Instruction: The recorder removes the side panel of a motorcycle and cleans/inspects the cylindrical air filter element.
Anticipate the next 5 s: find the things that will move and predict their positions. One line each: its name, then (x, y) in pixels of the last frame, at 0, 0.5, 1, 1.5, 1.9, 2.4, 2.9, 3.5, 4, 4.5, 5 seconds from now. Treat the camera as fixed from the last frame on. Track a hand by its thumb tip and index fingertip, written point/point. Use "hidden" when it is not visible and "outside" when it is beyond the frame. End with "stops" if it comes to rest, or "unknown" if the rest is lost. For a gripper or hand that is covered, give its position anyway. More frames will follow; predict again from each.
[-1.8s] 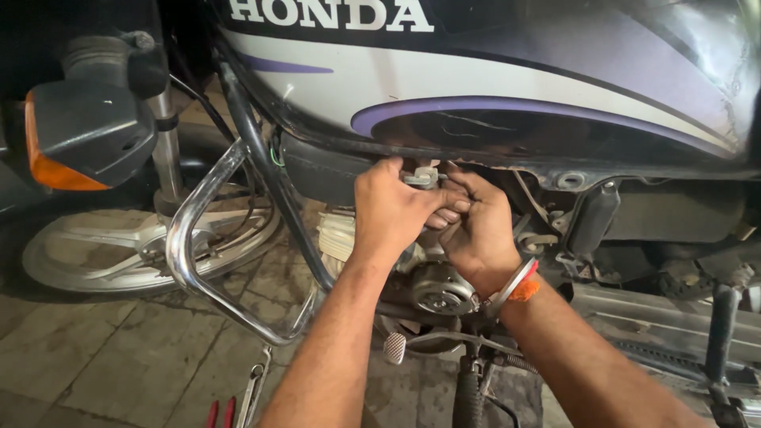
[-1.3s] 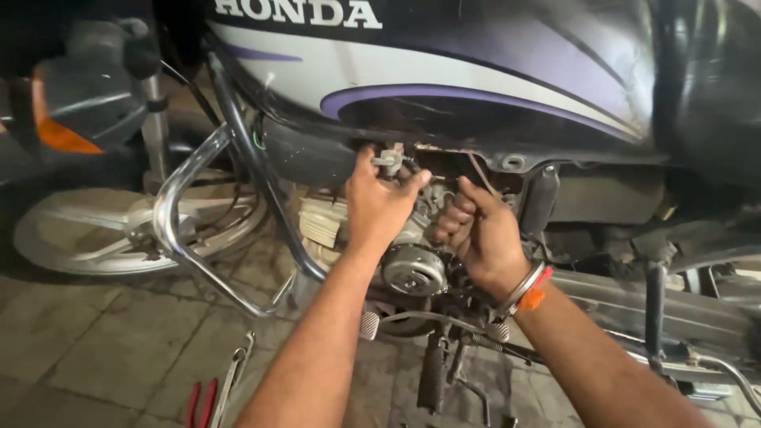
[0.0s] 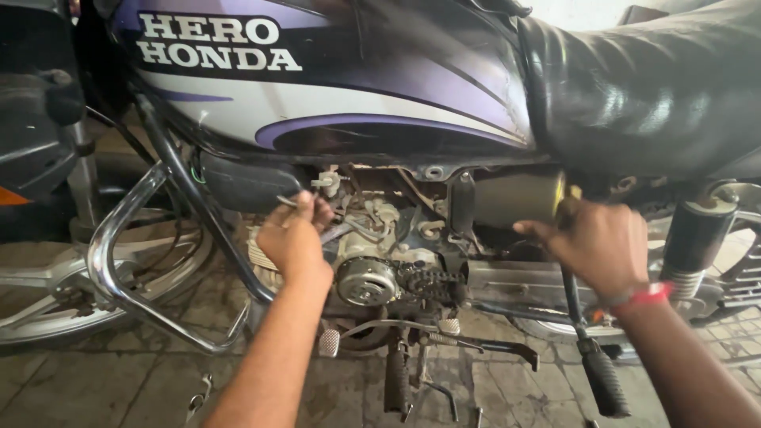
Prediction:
cylindrical foam air filter: (521, 200) (486, 281) (486, 304) (480, 305) (476, 309) (475, 295) (492, 322) (498, 340) (490, 346) stops
short grey fuel hose: (290, 201) (293, 166) stops
left hand: (310, 193)/(309, 196) (384, 232)/(383, 229) (461, 298)/(440, 282) (448, 295)/(429, 289) (444, 294)/(428, 284) (490, 315)/(477, 300) (496, 334)/(486, 307) (493, 329)/(484, 308) (486, 322)/(460, 295) (494, 333)/(474, 316) (503, 359)/(476, 311)
right hand: (514, 231)/(551, 228) (502, 289)/(520, 306) (497, 313)/(507, 323) (490, 321)/(510, 336) (496, 348)/(497, 346) (513, 340)/(489, 356) (498, 378)/(519, 272) (510, 374)/(514, 287) (512, 372)/(504, 325) (510, 353)/(510, 335) (516, 338)/(522, 328)

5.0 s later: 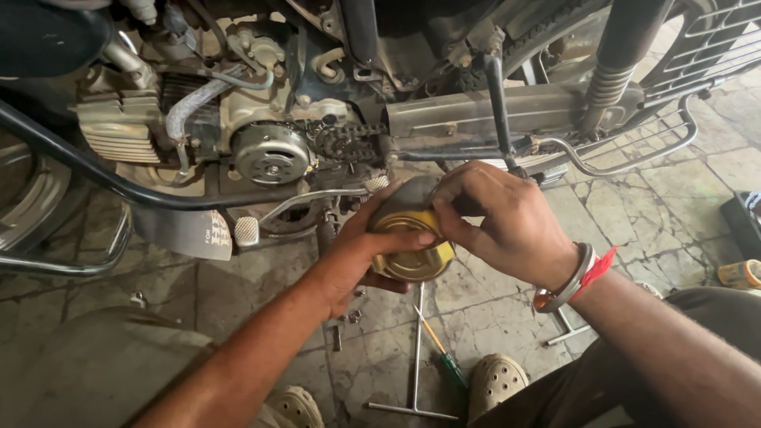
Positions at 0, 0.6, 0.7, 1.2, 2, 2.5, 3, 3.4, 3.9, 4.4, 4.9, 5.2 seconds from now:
cylindrical foam air filter: (413, 232) (411, 226) (410, 223) (399, 214) (392, 210) (392, 206) (390, 202) (400, 205) (396, 181) (409, 211) (406, 205) (404, 213)
left hand: (425, 240)/(398, 188) (423, 225)/(398, 193) (426, 223)/(401, 192) (407, 210)/(394, 184) (391, 198)/(384, 178) (396, 212)/(375, 169) (407, 220)/(366, 169) (403, 223)/(372, 172) (386, 197)/(359, 159) (399, 208)/(393, 201) (401, 226)/(371, 151) (418, 235)/(379, 178)
right hand: (440, 213)/(447, 200) (440, 201)/(450, 190) (441, 198)/(450, 189) (429, 188)/(441, 179) (416, 204)/(427, 188) (421, 218)/(419, 191) (423, 225)/(416, 193) (425, 225)/(420, 198) (418, 213)/(423, 126) (439, 207)/(430, 155) (444, 220)/(441, 146) (445, 247)/(423, 149)

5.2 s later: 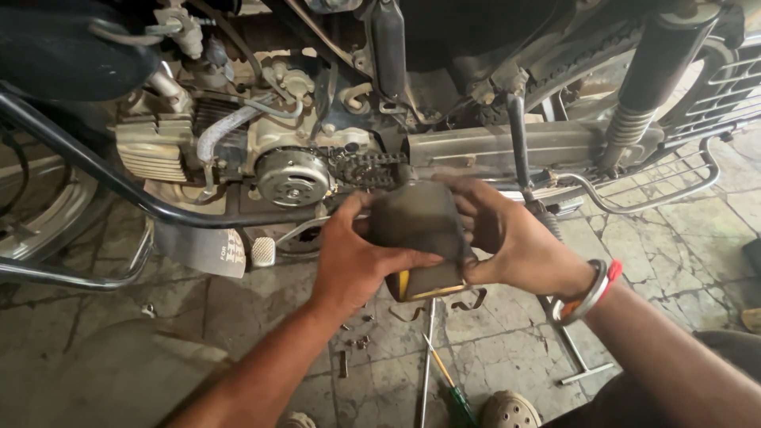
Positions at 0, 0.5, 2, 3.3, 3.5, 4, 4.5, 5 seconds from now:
cylindrical foam air filter: (421, 238) (432, 247) (435, 221) (442, 289) (438, 292) (461, 250) stops
left hand: (435, 261)/(398, 203) (442, 266)/(405, 207) (426, 268)/(387, 183) (403, 275)/(427, 203) (401, 274)/(428, 204) (410, 256)/(378, 208) (486, 303)/(411, 230) (485, 292)/(410, 213)
right hand: (460, 274)/(442, 176) (472, 260)/(459, 189) (540, 205)/(542, 135) (471, 231)/(441, 236) (464, 241)/(445, 243) (515, 208)/(493, 228) (499, 245)/(514, 216) (510, 220)/(491, 217)

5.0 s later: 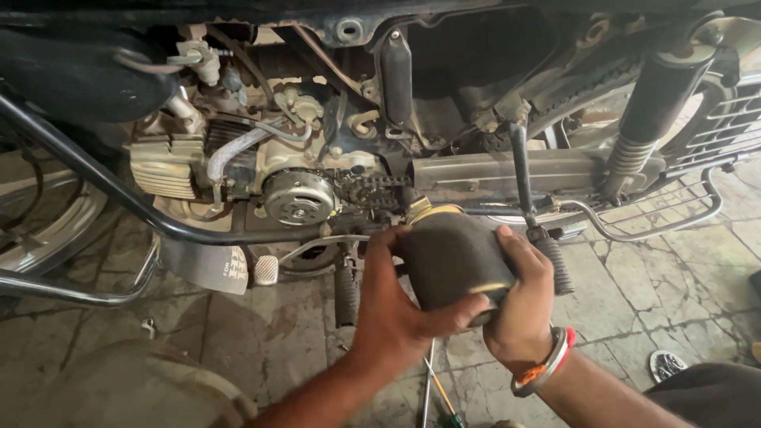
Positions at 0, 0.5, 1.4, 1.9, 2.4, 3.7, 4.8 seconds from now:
cylindrical foam air filter: (457, 262) (440, 266) (458, 260) (431, 261) (433, 267) (456, 242) (451, 263)
left hand: (480, 305)/(408, 229) (435, 300)/(410, 229) (428, 264)/(421, 247) (386, 239)/(389, 239) (374, 250)/(389, 225) (416, 255)/(414, 251) (427, 267)/(423, 291)
right hand: (505, 235)/(487, 232) (474, 261)/(456, 231) (490, 233)/(478, 229) (475, 233)/(463, 232) (432, 300)/(439, 211) (473, 258)/(462, 193) (465, 271)/(435, 209)

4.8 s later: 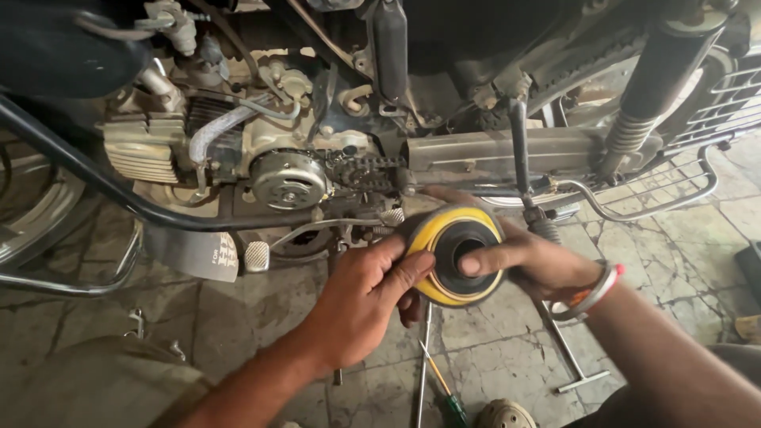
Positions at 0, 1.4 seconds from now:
cylindrical foam air filter: (454, 253) (430, 238)
left hand: (430, 258)/(425, 283) (431, 249)/(407, 273)
right hand: (469, 262)/(437, 197) (457, 246)/(441, 199)

